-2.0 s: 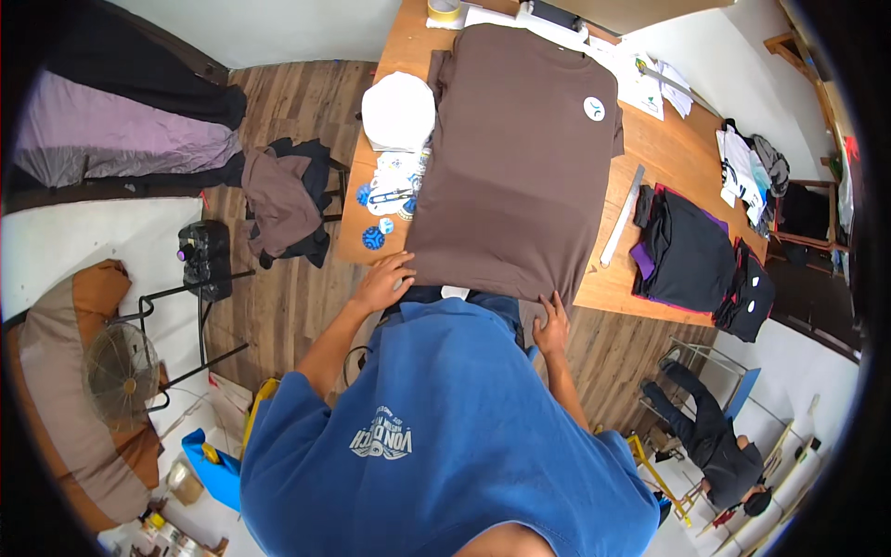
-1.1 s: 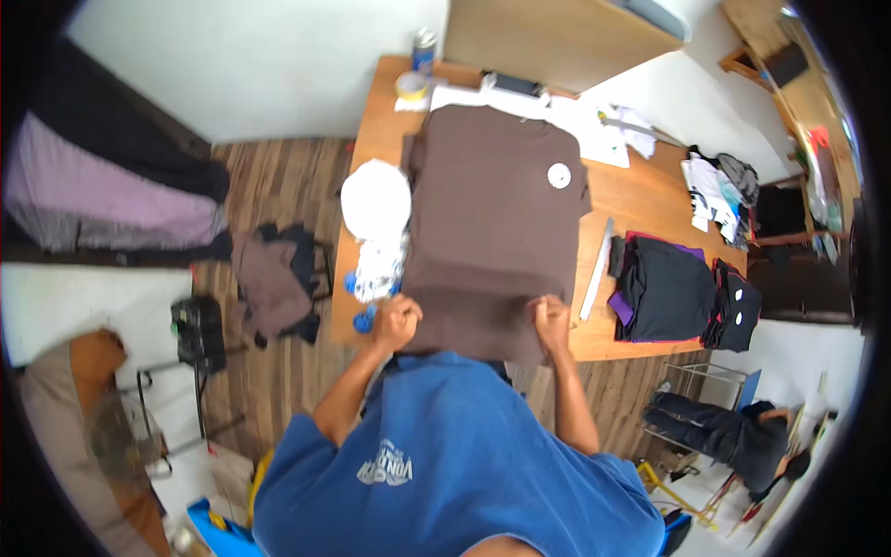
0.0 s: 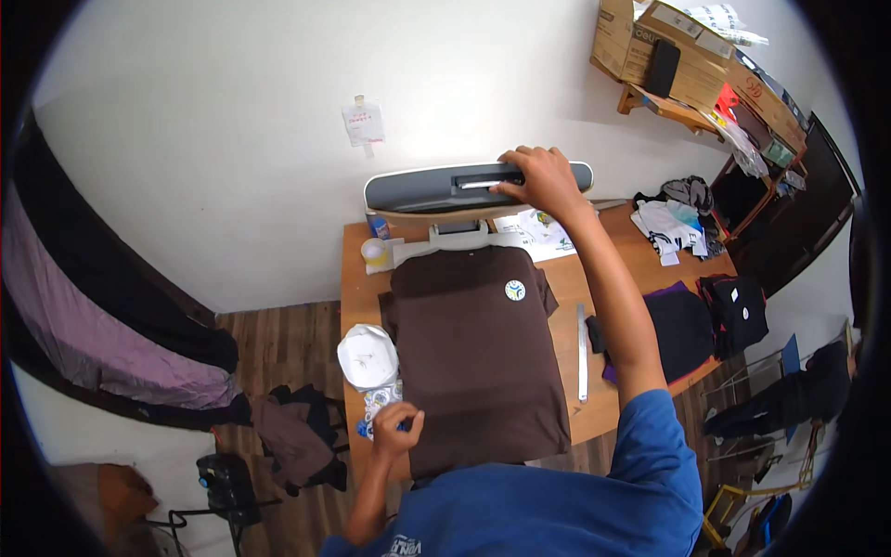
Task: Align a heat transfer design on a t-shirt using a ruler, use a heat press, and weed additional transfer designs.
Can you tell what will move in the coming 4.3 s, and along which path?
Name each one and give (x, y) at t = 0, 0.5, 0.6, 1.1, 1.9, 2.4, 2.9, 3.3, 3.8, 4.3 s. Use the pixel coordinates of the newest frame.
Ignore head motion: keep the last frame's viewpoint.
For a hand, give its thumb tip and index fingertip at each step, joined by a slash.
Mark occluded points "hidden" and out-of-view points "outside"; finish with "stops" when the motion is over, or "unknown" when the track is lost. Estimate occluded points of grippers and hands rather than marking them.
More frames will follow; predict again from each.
white heat press lid: (471, 192) (476, 260) (479, 268) (472, 298) stops
white paper tray: (368, 356) (368, 356) (368, 356) (368, 356) (368, 356) (368, 356) (368, 356) (375, 349) (348, 337) (455, 333)
left hand: (413, 409)/(407, 414) (457, 313)/(448, 287) (460, 326)/(454, 302) (454, 381)/(459, 367) (463, 387)/(463, 373) (467, 386)/(464, 373) (410, 371)/(391, 354) (372, 374)/(363, 365) (341, 365)/(335, 361) (437, 362)/(431, 350)
right hand: (491, 185)/(500, 161) (497, 302)/(503, 281) (497, 324)/(501, 302) (489, 377)/(491, 362) (485, 358)/(488, 338) (479, 348)/(479, 328) (496, 341)/(497, 323) (514, 342)/(505, 334) (486, 341)/(483, 341) (511, 333)/(504, 336)

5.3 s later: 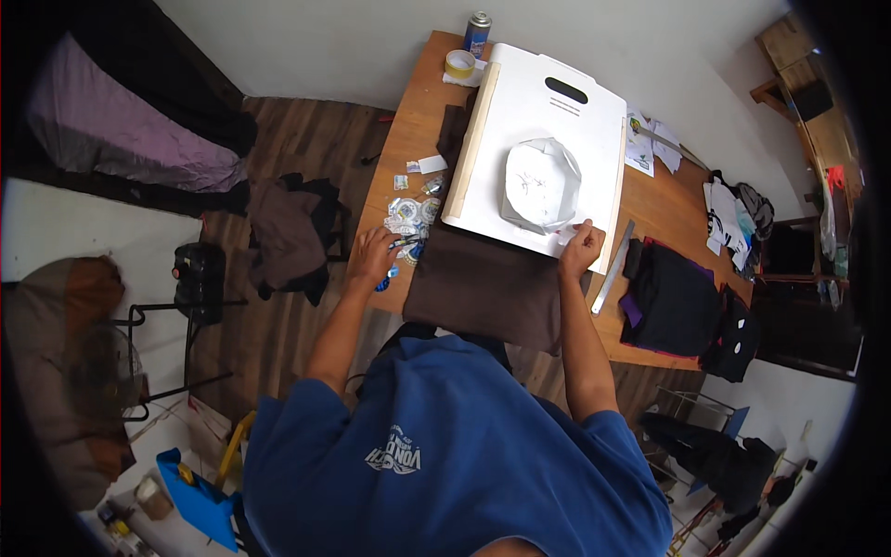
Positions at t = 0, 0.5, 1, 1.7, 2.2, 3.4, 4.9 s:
black thread snips: (405, 241) (411, 262) (454, 308) (498, 304) (484, 331) (474, 341) (500, 272)
round white logo transfer: hidden hidden hidden hidden hidden (426, 229) (469, 246)
left hand: (394, 245)/(394, 232) (412, 268)/(410, 257) (449, 317)/(451, 306) (392, 274)/(389, 263) (378, 258)/(378, 249) (424, 233)/(426, 215) (466, 240)/(466, 226)
right hand: (583, 218)/(570, 228) (571, 231)/(565, 234) (454, 303)/(448, 299) (485, 298)/(486, 290) (474, 325)/(476, 318) (466, 334)/(468, 328) (472, 251)/(475, 256)

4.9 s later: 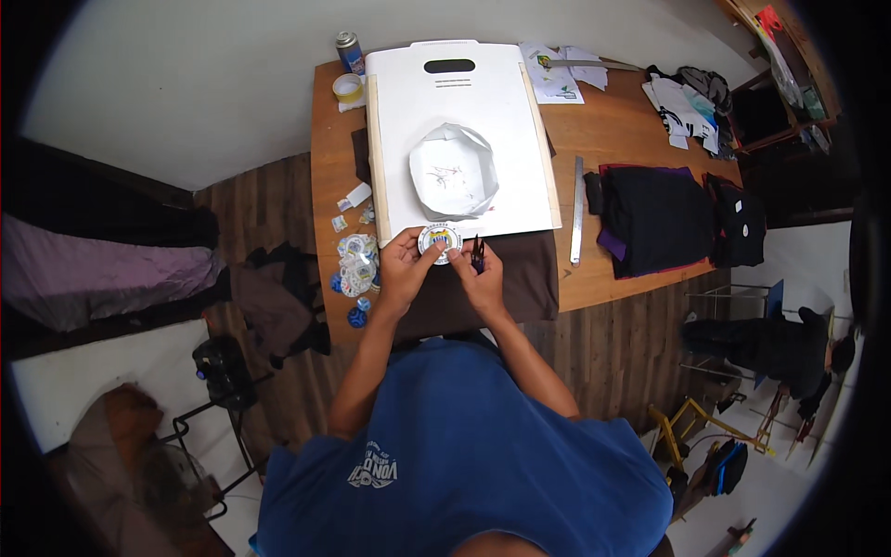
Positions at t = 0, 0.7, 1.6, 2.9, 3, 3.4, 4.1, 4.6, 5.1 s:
black thread snips: (477, 255) (477, 227) (471, 221) (468, 214) (467, 214) (465, 215) (464, 214) (477, 209) (466, 231)
round white logo transfer: (440, 242) (436, 225) (443, 221) (441, 220) (440, 221) (438, 222) (440, 221) (441, 226) (430, 231)
left hand: (434, 239)/(430, 225) (436, 214)/(439, 209) (443, 209)/(446, 211) (443, 209)/(444, 212) (441, 209)/(443, 211) (439, 210)/(442, 212) (443, 211)/(442, 212) (445, 218)/(443, 213) (431, 214)/(433, 217)
right hand: (445, 246)/(450, 249) (477, 218)/(455, 220) (476, 214)/(457, 234) (471, 210)/(456, 230) (471, 210)/(457, 231) (469, 211)/(456, 235) (467, 210)/(456, 235) (460, 211)/(454, 217) (441, 234)/(444, 238)

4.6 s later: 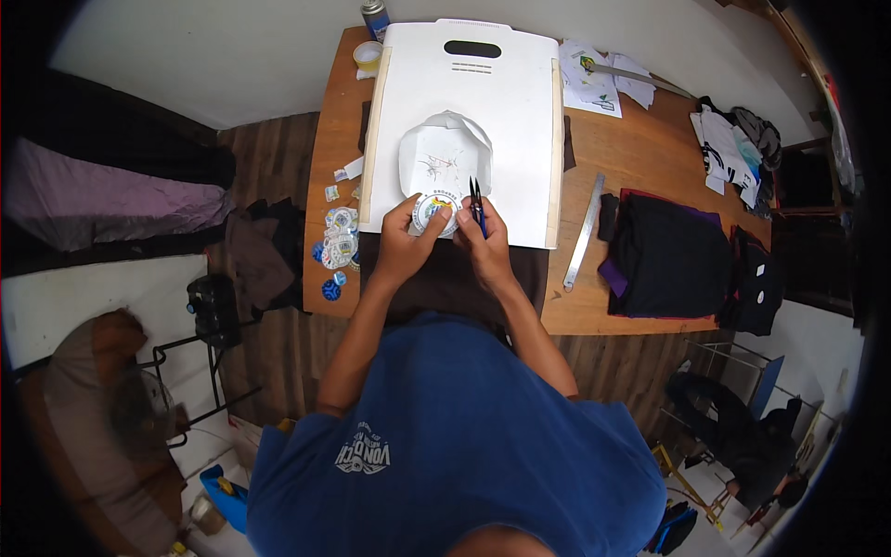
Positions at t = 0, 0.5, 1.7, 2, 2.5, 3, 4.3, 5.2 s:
black thread snips: (477, 205) (460, 226) (457, 219) (457, 218) (459, 217) (461, 213) (519, 245) (498, 310)
round white logo transfer: (437, 214) (424, 221) (429, 216) (429, 216) (430, 215) (430, 215) (349, 243) (349, 243)
left hand: (441, 208)/(442, 202) (426, 200)/(429, 204) (434, 195)/(438, 199) (434, 196)/(438, 200) (435, 195)/(437, 201) (436, 195)/(438, 200) (343, 231)/(344, 226) (381, 290)/(370, 275)
right hand: (458, 203)/(452, 208) (434, 223)/(437, 228) (464, 212)/(442, 228) (464, 211)/(442, 228) (464, 210)/(443, 227) (466, 209)/(446, 226) (518, 244)/(506, 258) (478, 315)/(491, 300)

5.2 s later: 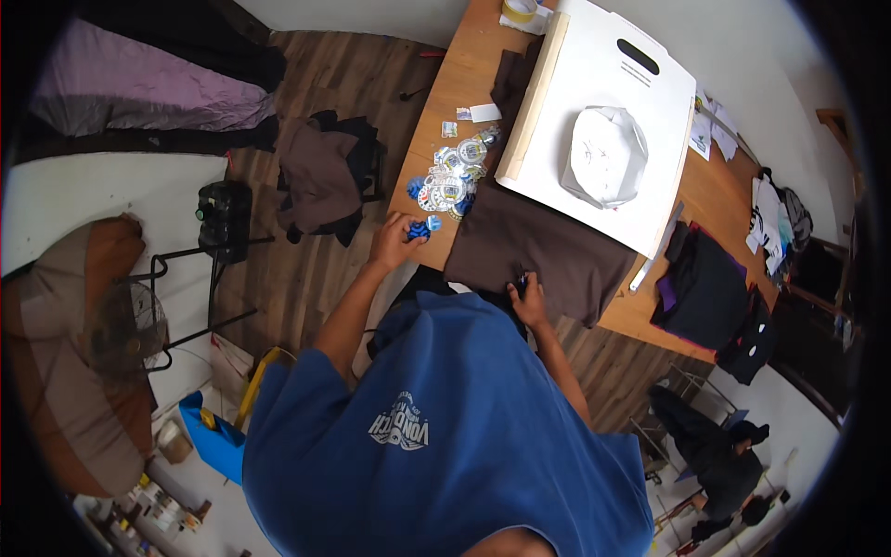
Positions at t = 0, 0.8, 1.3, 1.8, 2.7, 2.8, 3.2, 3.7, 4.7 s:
black thread snips: (522, 283) (527, 246) (542, 221) (551, 204) (556, 210) (551, 205) (541, 203) (541, 201) hidden
round blue and black transfer: (418, 231) (517, 203) (598, 221) (606, 198) (592, 198) (593, 199) (599, 207) stops
left hand: (418, 235)/(410, 217) (462, 201)/(464, 165) (516, 181)/(519, 174) (538, 167)/(529, 174) (527, 170)/(519, 181) (530, 171)/(520, 180) stops
right hand: (503, 282)/(517, 271) (504, 233)/(511, 231) (517, 188)/(517, 191) (550, 205)/(526, 198) (557, 214)/(529, 209) (552, 211)/(522, 207) (543, 209)/(513, 209) (543, 208)/(513, 209) unknown

